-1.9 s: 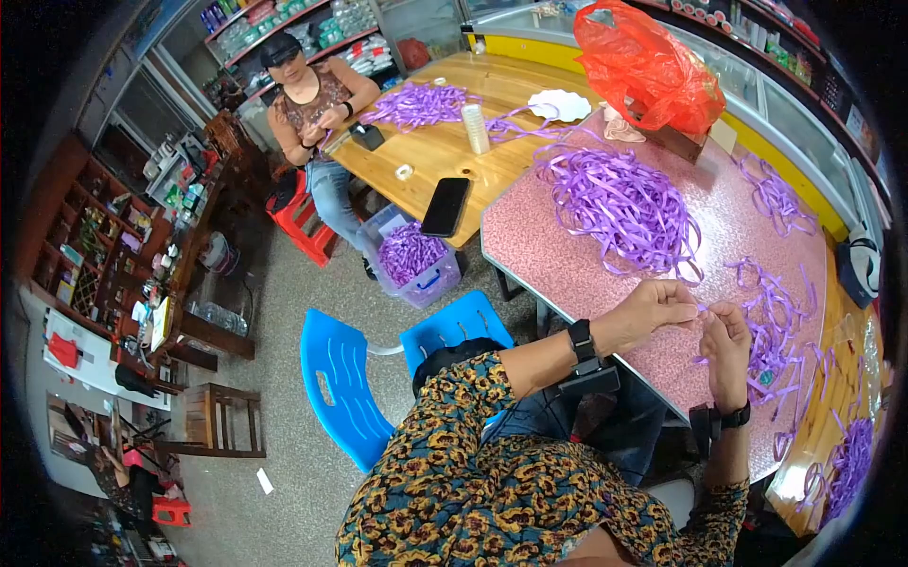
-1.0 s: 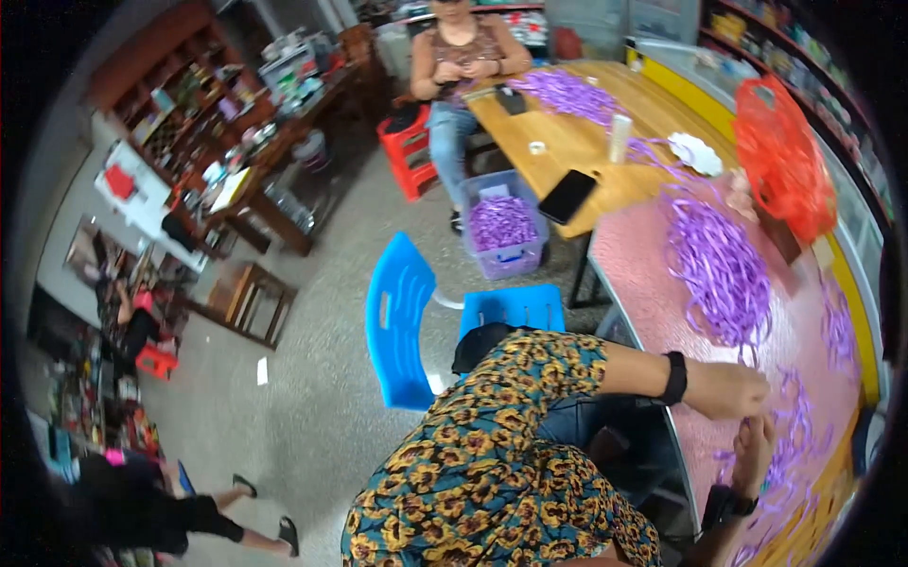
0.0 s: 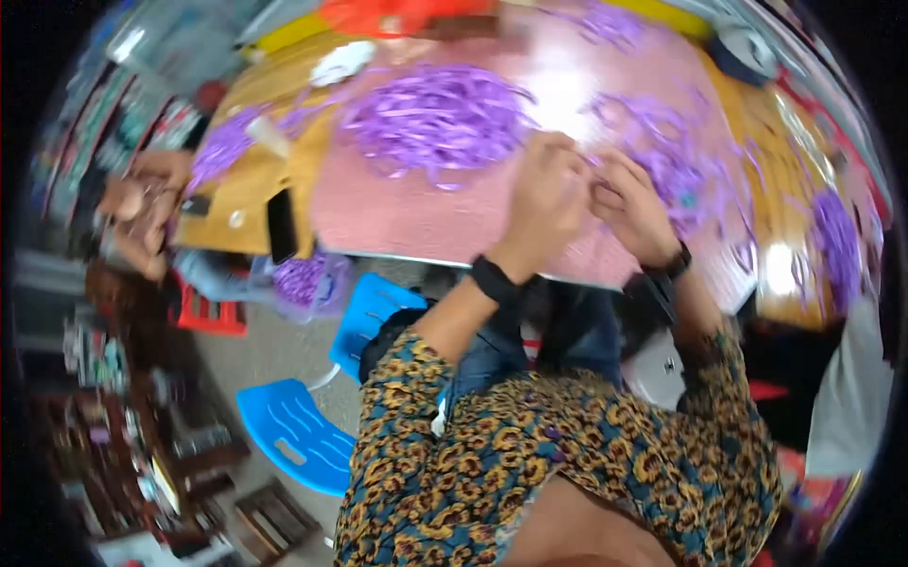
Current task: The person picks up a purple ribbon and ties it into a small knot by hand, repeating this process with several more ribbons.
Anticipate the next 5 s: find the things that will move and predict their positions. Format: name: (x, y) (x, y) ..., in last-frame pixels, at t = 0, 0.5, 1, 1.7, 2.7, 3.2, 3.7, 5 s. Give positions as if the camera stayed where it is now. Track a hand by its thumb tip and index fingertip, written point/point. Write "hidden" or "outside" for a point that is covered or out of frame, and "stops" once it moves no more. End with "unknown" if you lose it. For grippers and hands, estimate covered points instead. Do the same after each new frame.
purple satin ribbon: (592, 162) (610, 177) (618, 179) (619, 163) (617, 145) (609, 160) (609, 161) (592, 159)
left hand: (590, 175)/(584, 169) (605, 190)/(599, 185) (608, 190)/(601, 184) (608, 147)/(605, 140) (610, 149)/(604, 147) (601, 156)/(591, 153) (595, 161)/(606, 143) (584, 166)/(581, 160)
right hand: (606, 165)/(590, 153) (622, 170)/(611, 163) (625, 157)/(612, 145) (639, 145)/(624, 127) (622, 146)/(617, 144) (619, 157)/(605, 161) (626, 153)/(610, 160) (603, 165)/(593, 159)

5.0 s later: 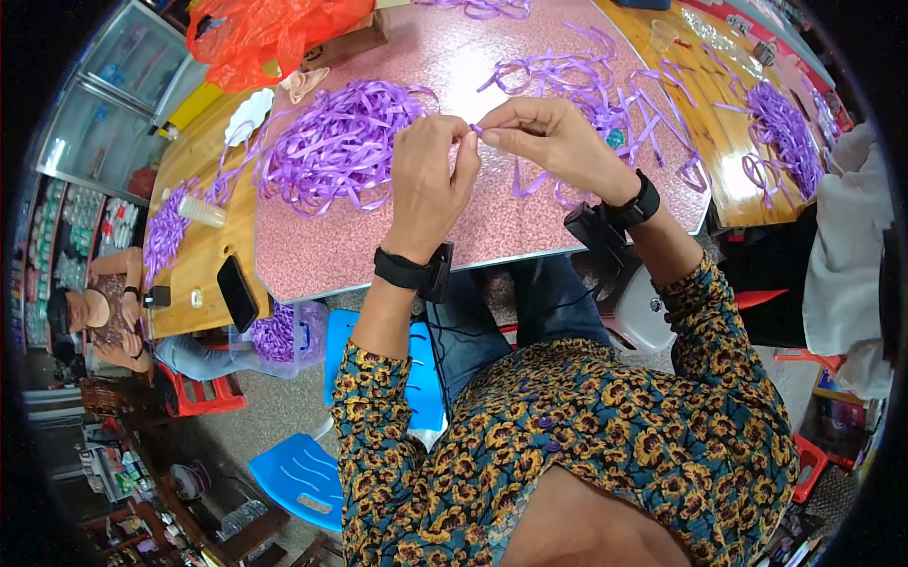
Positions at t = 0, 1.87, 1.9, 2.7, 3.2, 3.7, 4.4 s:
purple satin ribbon: (477, 130) (473, 139) (474, 138) (482, 150) (490, 161) (544, 121) (523, 130)
left hand: (471, 139)/(465, 135) (472, 148)/(464, 144) (471, 149)/(463, 145) (480, 155)/(478, 140) (475, 164)/(472, 162) (539, 123)/(543, 115) (338, 170)/(340, 175)
right hand: (488, 132)/(479, 130) (488, 138)/(482, 141) (488, 137)/(483, 141) (497, 149)/(492, 156) (507, 157)/(510, 161) (557, 41)/(547, 53) (699, 117)/(683, 115)

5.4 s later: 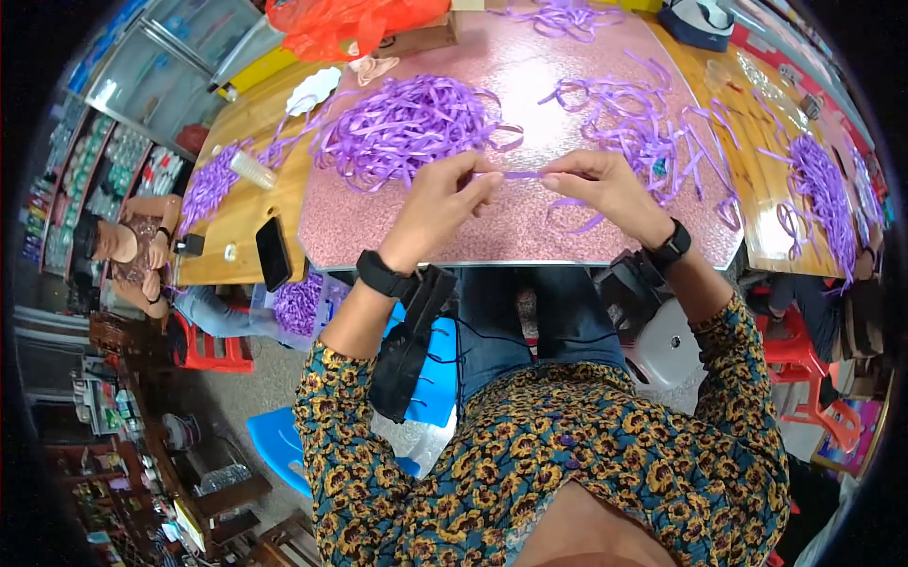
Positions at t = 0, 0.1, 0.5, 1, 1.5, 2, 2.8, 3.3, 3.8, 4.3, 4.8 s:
purple satin ribbon: (524, 174) (521, 179) (520, 185) (528, 178) (556, 203) (550, 160) (545, 147) (521, 164) (520, 156) (527, 156) (525, 150)
left hand: (497, 178)/(495, 186) (479, 186)/(484, 194) (478, 199)/(475, 204) (490, 186)/(493, 185) (540, 183)/(542, 174) (547, 180)/(545, 170) (497, 165)/(503, 158) (512, 176)/(513, 165) (514, 180)/(515, 168) (518, 174)/(516, 162) (511, 165)/(510, 158)
right hand: (552, 181)/(543, 177) (556, 185)/(551, 183) (552, 183)/(547, 183) (552, 173)/(543, 170) (555, 170)/(544, 174) (555, 166)/(544, 160) (562, 152)/(545, 150) (529, 160)/(521, 168) (529, 160)/(520, 165) (529, 149)/(511, 145) (533, 147)/(517, 136)

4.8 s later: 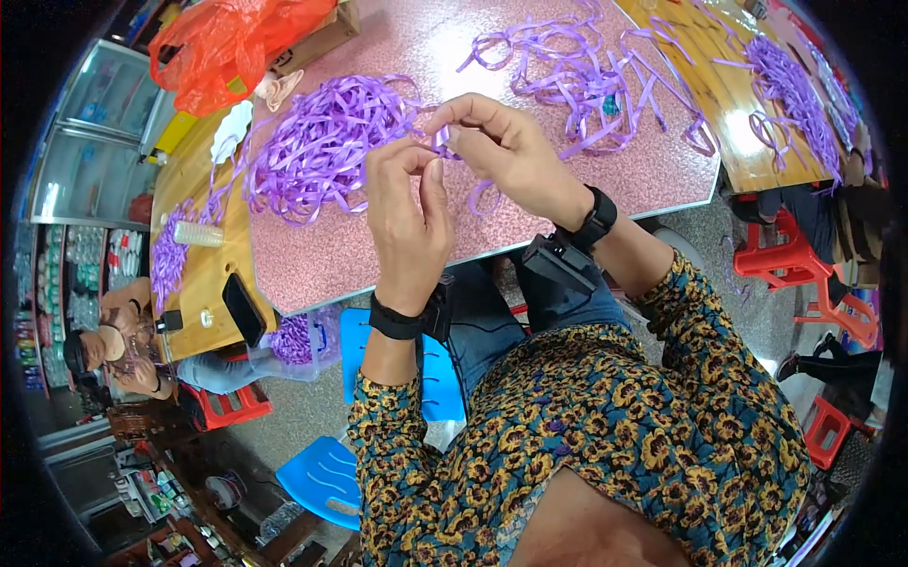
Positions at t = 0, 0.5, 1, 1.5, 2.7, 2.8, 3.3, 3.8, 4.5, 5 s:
purple satin ribbon: (444, 143) (455, 123) (447, 124) (450, 122) (444, 117) (445, 118) (463, 125) (472, 131) (460, 134) (455, 144)
left hand: (434, 166)/(429, 159) (457, 158)/(443, 145) (437, 142)/(429, 130) (437, 143)/(433, 129) (450, 146)/(443, 136) (451, 150)/(443, 141) (452, 147)/(450, 137) (448, 141)/(439, 134) (451, 139)/(442, 132) (444, 142)/(438, 146)
right hand: (452, 138)/(432, 129) (462, 113)/(442, 99) (460, 118)/(448, 112) (462, 123)/(449, 109) (460, 118)/(446, 109) (457, 121)/(445, 109) (479, 115)/(453, 97) (486, 118)/(462, 103) (467, 136)/(465, 135) (472, 135)/(454, 152)

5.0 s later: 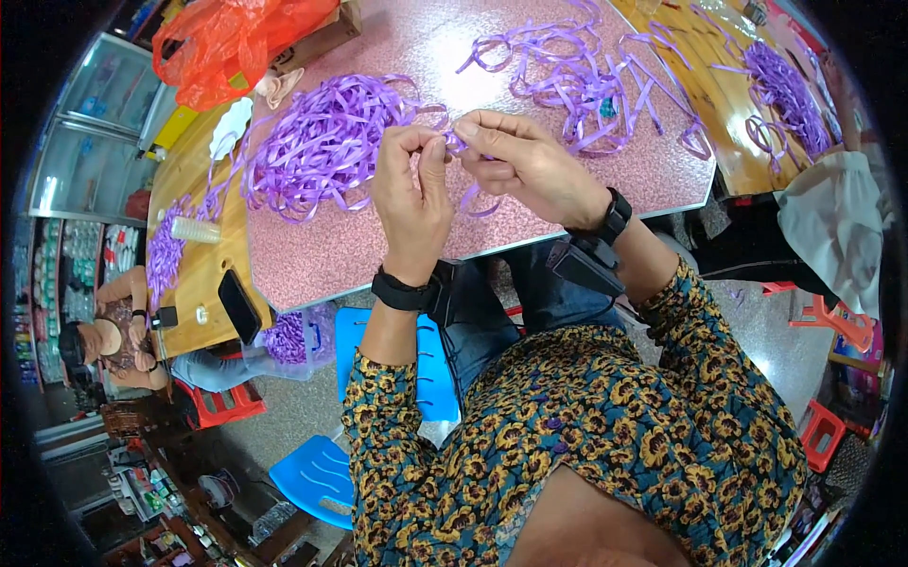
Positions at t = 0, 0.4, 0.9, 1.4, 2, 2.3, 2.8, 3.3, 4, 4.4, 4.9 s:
left hand: (443, 140)/(437, 144) (444, 147)/(441, 128) (439, 152)/(433, 141) (438, 148)/(438, 135) (438, 150)/(432, 145) (439, 150)/(432, 144) (453, 160)/(445, 156) stops
right hand: (470, 133)/(453, 149) (461, 124)/(448, 136) (458, 123)/(448, 138) (459, 121)/(452, 141) (466, 140)/(458, 134) (467, 144)/(462, 139) (484, 142)/(474, 140) (475, 152)/(465, 154) (463, 149)/(459, 151) stops

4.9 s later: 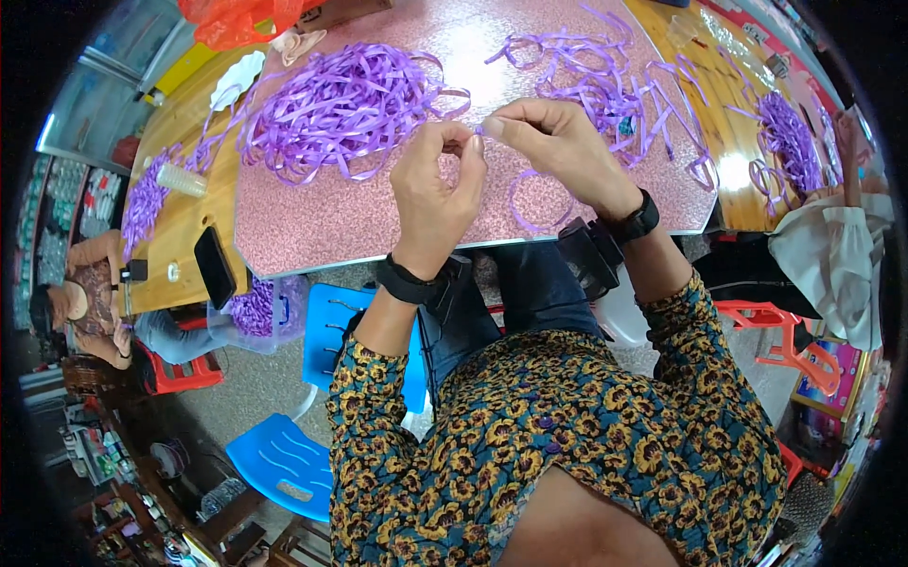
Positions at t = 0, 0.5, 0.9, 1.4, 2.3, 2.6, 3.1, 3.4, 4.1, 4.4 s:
purple satin ribbon: (480, 130) (481, 134) (484, 136) (489, 152) (486, 205) (443, 204) (538, 199) (522, 163) (530, 123) (574, 165)
left hand: (474, 144)/(467, 138) (481, 146)/(472, 142) (479, 146)/(473, 139) (475, 158)/(469, 150) (419, 172)/(410, 149) (536, 179)/(541, 147) (522, 204)/(525, 185) (403, 178)/(403, 167) (275, 159)/(263, 137) (514, 188)/(519, 165)
right hand: (497, 128)/(487, 131) (496, 131)/(490, 135) (497, 136)/(489, 138) (498, 148)/(498, 153) (559, 172)/(556, 161) (554, 171)/(551, 162) (566, 196)/(563, 201) (650, 167)/(641, 173) (729, 139)/(719, 138) (691, 150)/(667, 126)

